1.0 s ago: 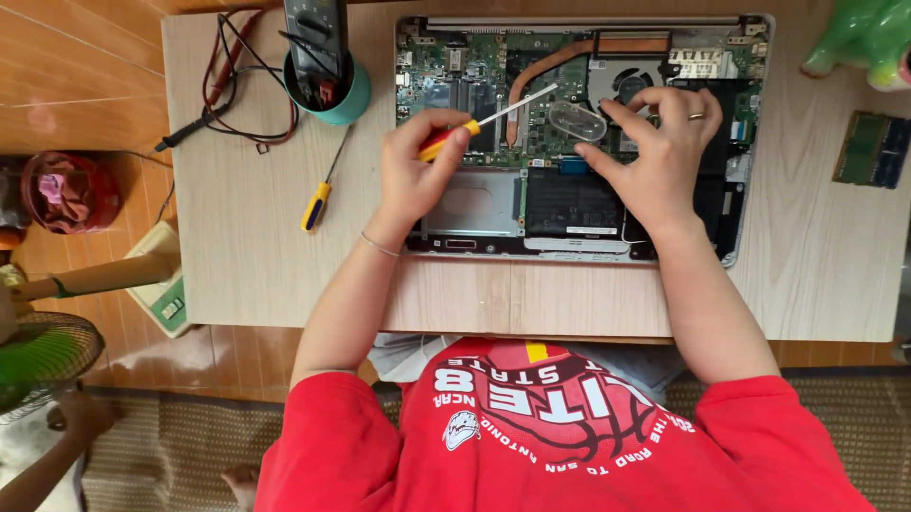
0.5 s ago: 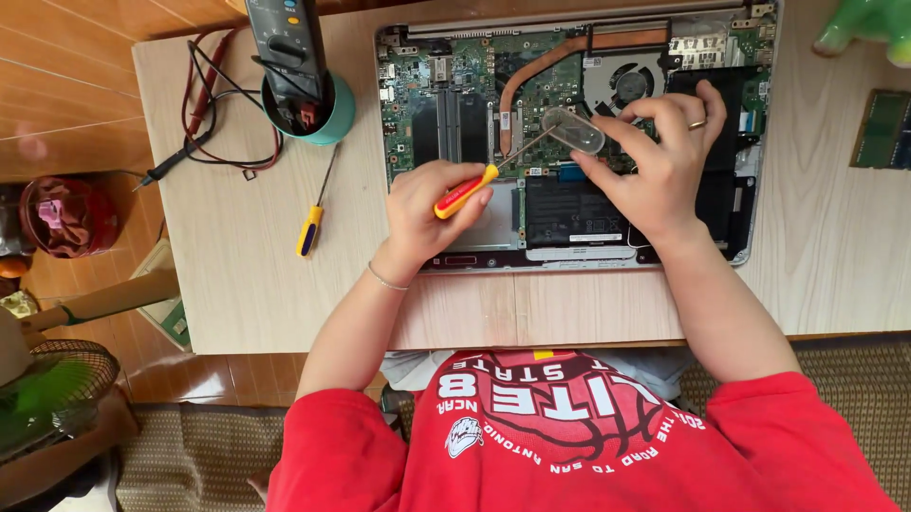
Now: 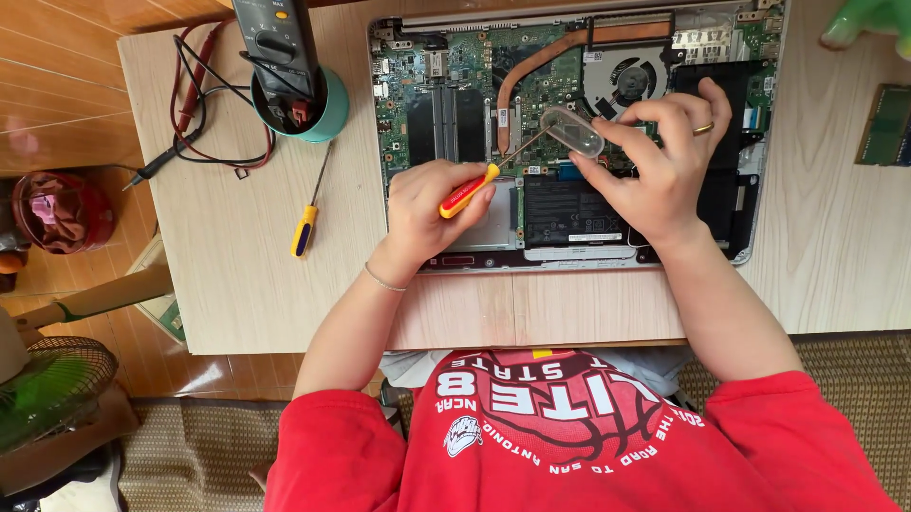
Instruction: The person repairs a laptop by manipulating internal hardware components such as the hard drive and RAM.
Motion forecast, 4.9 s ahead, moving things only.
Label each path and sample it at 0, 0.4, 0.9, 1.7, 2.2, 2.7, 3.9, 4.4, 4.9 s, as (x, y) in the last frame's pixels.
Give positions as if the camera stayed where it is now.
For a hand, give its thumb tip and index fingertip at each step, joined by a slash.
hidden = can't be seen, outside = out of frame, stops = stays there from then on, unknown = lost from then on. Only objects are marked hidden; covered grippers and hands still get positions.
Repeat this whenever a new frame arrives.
yellow and red screwdriver: (491, 172) (489, 170) (484, 170) (373, 209) (360, 208) (366, 212) (370, 214) (350, 208) (373, 216)
small clear oval plastic container: (572, 131) (573, 132) (573, 127) (578, 133) (587, 120) stops
left hand: (493, 186)/(482, 169) (487, 182)/(476, 165) (479, 182)/(468, 165) (364, 213)/(363, 206) (348, 206)/(346, 206) (358, 212)/(353, 212) (363, 214)/(357, 216) (337, 211)/(333, 209) (363, 215)/(359, 218)
right hand: (585, 155)/(604, 136) (584, 155)/(604, 137) (585, 155)/(604, 129) (604, 155)/(608, 130) (468, 202)/(458, 201) (465, 206)/(451, 193) (465, 206)/(452, 180) (472, 206)/(454, 181) (479, 199)/(471, 187)

